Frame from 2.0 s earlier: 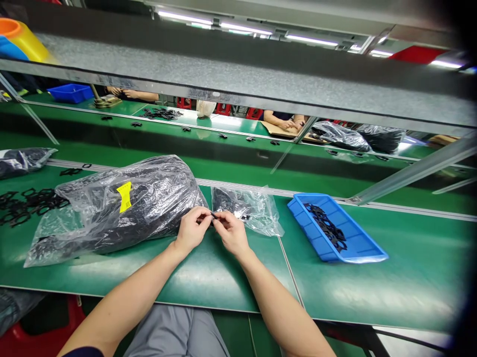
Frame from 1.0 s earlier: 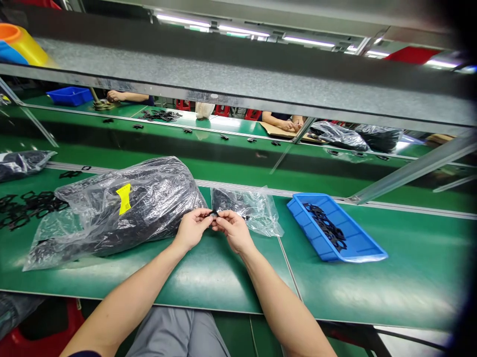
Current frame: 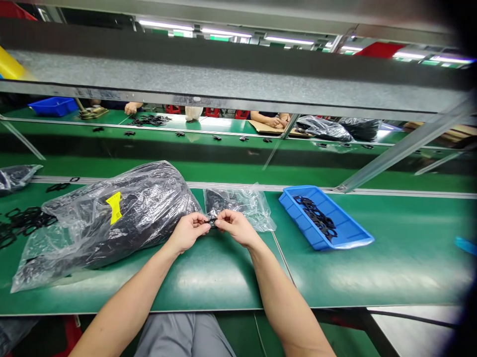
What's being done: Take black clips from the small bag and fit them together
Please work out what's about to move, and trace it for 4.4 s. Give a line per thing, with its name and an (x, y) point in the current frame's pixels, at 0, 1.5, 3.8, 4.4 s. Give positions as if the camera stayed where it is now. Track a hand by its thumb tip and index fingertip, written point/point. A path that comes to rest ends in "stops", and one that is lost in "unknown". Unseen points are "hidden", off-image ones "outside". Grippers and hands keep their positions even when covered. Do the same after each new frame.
left hand: (212, 226)/(208, 223) (214, 230)/(212, 233) unknown
right hand: (215, 222)/(218, 223) (236, 215)/(233, 208) (243, 201)/(245, 198) (241, 202)/(242, 199)

